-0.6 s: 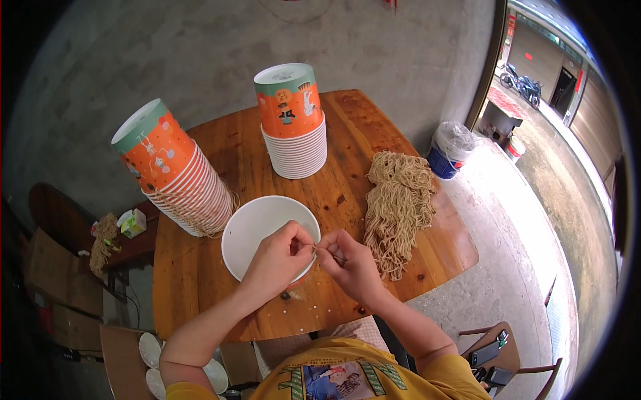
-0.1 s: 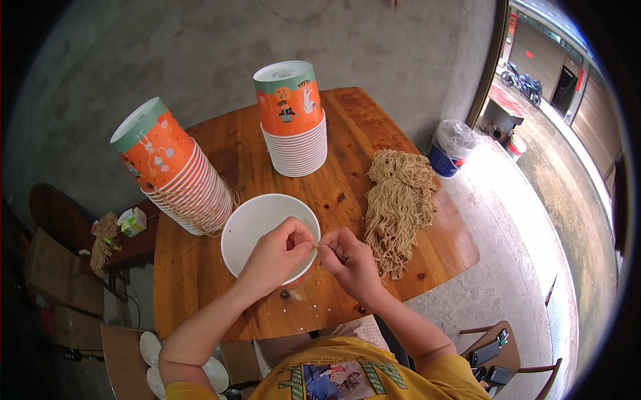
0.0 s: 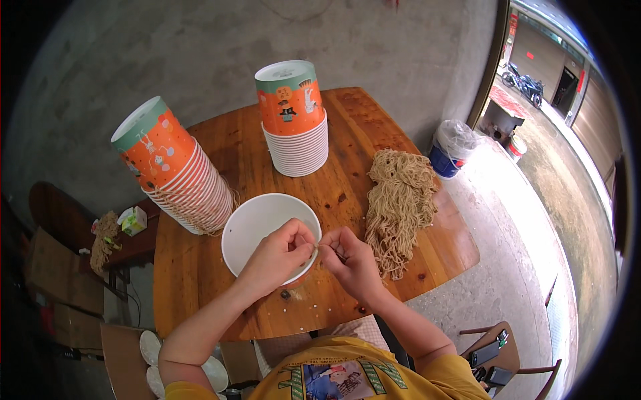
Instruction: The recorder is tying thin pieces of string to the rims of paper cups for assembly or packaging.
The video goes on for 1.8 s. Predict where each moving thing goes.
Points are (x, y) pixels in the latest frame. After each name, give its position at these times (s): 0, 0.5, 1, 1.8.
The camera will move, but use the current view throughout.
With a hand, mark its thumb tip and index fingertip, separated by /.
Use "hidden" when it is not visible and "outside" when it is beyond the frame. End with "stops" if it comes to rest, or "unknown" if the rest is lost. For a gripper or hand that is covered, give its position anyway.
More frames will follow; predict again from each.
left hand: (309, 249)/(308, 246) (310, 246)/(307, 242) (310, 247)/(307, 233) (314, 244)/(311, 230)

